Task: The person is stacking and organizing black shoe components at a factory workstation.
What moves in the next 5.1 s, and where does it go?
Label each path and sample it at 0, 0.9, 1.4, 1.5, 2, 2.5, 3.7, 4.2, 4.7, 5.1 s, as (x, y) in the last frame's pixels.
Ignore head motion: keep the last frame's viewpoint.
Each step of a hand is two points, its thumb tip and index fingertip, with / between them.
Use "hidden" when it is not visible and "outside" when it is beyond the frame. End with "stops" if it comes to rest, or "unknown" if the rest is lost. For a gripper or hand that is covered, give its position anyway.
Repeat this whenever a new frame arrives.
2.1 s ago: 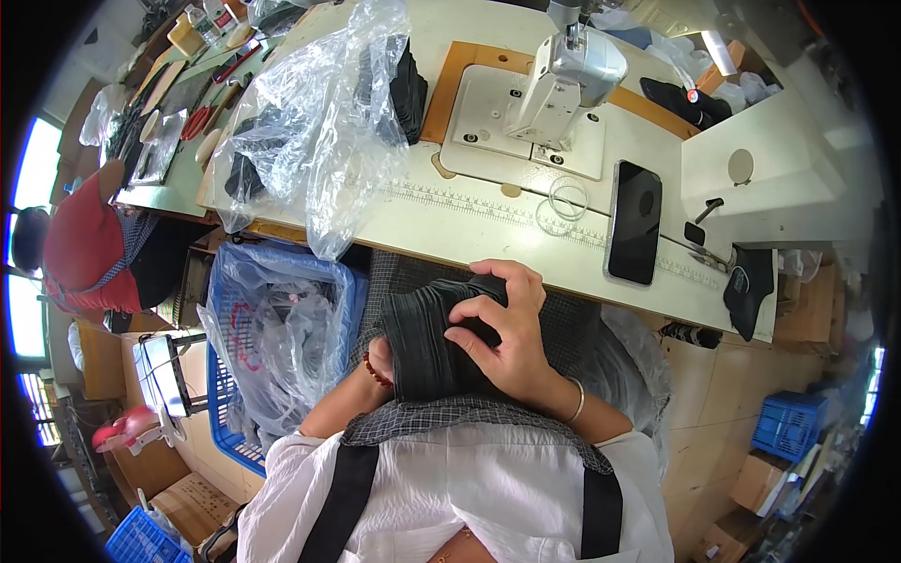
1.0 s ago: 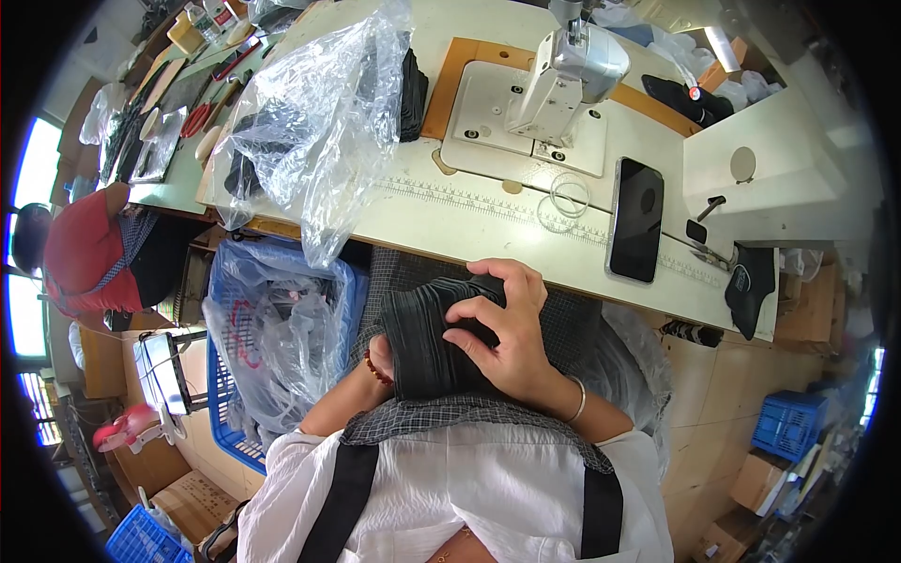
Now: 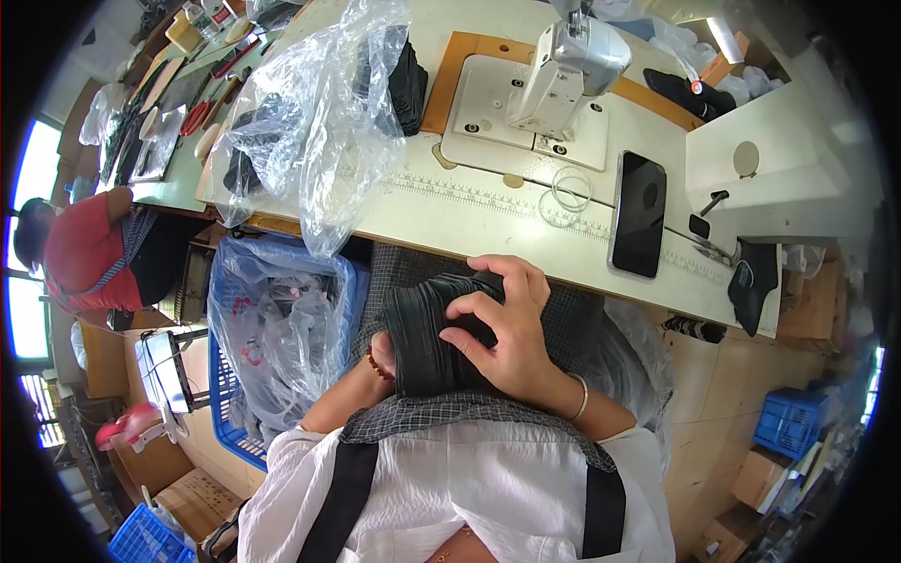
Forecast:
stack of black shoe tongues: (428, 334) (426, 333) (426, 332) (427, 332) (427, 333) (421, 325) (411, 285) (421, 277) (398, 218) (455, 170)
left hand: (384, 331)/(460, 285) (441, 318)/(465, 286) (393, 331)/(463, 286) (392, 332)/(462, 286) (390, 337)/(460, 288) (393, 356)/(458, 287) (385, 263)/(435, 248) (397, 256)/(447, 260) (384, 195)/(414, 169) (460, 132)/(483, 140)

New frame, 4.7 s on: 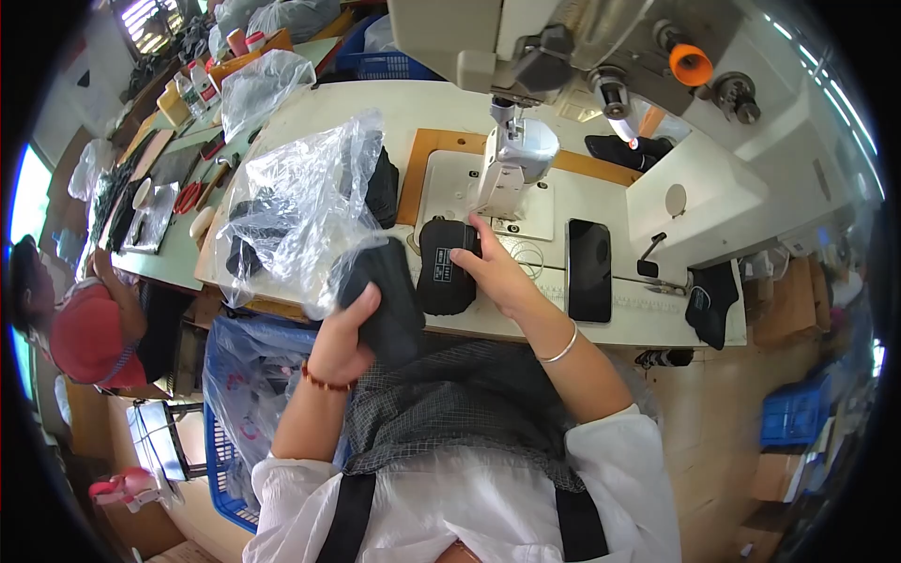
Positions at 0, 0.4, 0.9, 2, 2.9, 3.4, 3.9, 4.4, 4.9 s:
stack of black shoe tongues: (384, 300) (427, 257) (382, 293) (409, 391) (396, 375) stops
stack of black shoe tongues: (446, 266) (463, 251) (460, 267) stops
left hand: (372, 282)/(393, 258) (429, 225)/(447, 228) (363, 269)/(401, 262) (406, 403)/(421, 368) (411, 394)/(414, 365) (407, 394)/(420, 363) (408, 393)/(423, 360) (404, 391)/(420, 363) (402, 396)/(420, 369)
right hand: (449, 253)/(466, 219) (455, 254)/(478, 217) (463, 314)/(463, 278) (388, 383)/(375, 354) (418, 380)/(414, 357) (418, 385)/(415, 361) (420, 383)/(416, 362) (424, 375)/(426, 344) (415, 389)/(423, 371)

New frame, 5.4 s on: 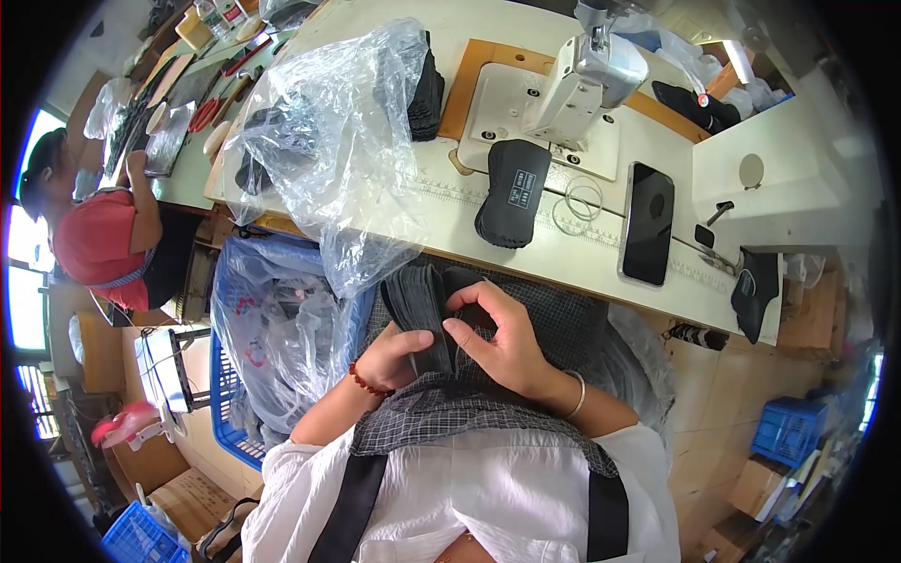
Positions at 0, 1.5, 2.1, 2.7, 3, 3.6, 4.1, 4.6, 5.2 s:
stack of black shoe tongues: (421, 312) (432, 312) (433, 311) stops
left hand: (426, 335)/(451, 305) (443, 338)/(453, 298) (441, 335)/(451, 298) (445, 338)/(453, 298) (444, 337)/(453, 299) (447, 337)/(454, 301) stops
right hand: (448, 325)/(456, 308) (452, 327)/(466, 305) (461, 318)/(467, 300) (453, 325)/(466, 304) (456, 318)/(464, 301) (452, 323)/(465, 308) (459, 313)/(467, 292) (453, 320)/(464, 306) (456, 319)/(463, 304)

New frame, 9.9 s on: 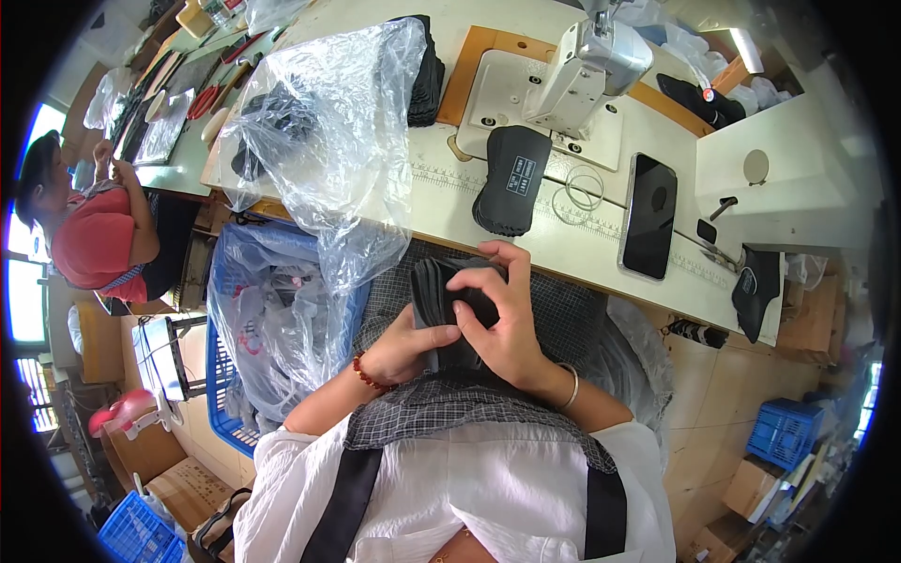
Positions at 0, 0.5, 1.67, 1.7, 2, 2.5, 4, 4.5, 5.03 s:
left hand: (456, 329)/(464, 300) (456, 330)/(463, 302) (462, 330)/(469, 300) (462, 332)/(469, 302) (463, 337)/(468, 299) (462, 338)/(469, 306) (465, 344)/(469, 301) (464, 342)/(468, 303) (474, 356)/(462, 291)

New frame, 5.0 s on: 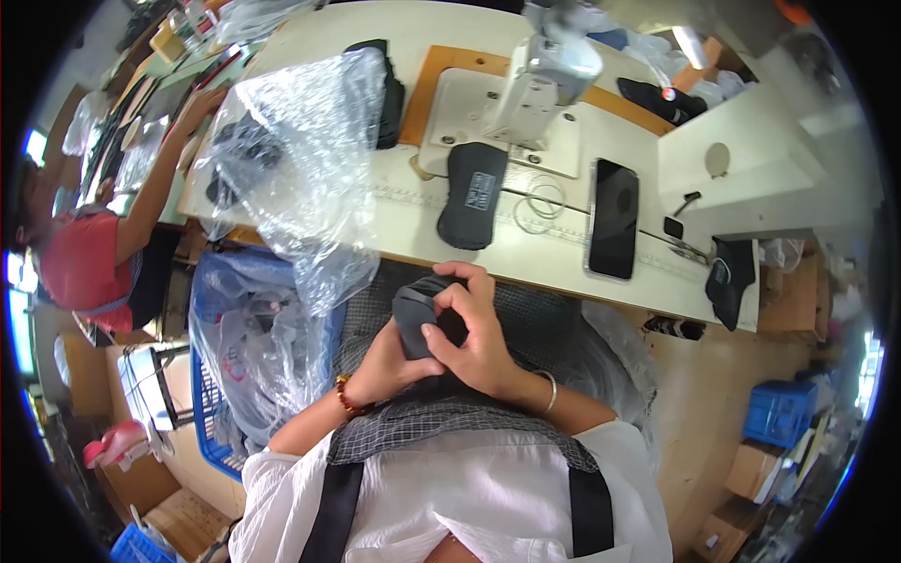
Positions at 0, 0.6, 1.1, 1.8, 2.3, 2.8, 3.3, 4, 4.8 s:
stack of black shoe tongues: (427, 321) (400, 302) (389, 198) (385, 212) stops
clear plastic bag: (300, 166) (300, 166) (300, 166) (270, 138) (247, 137) (259, 148) (336, 137) (259, 283) (290, 315)
banded bundle of black shoe pieces: (244, 162) (244, 162) (244, 162) (244, 162) (244, 162) (251, 168) (253, 166) (205, 228) (254, 153)
left hand: (447, 368)/(432, 306) (395, 319)/(403, 281) (388, 196)/(377, 166) (374, 273)/(358, 229) (240, 171)/(162, 155) (267, 204)/(257, 176) (214, 156)/(212, 151) (187, 320)/(190, 313) (247, 321)/(243, 320)
right hand: (429, 329)/(437, 313) (409, 316)/(407, 287) (403, 253)/(398, 190) (300, 121)/(282, 116) (234, 153)/(235, 146) (269, 180)/(246, 141) (287, 193)/(246, 127) (244, 242)/(169, 199) (254, 188)/(249, 96)

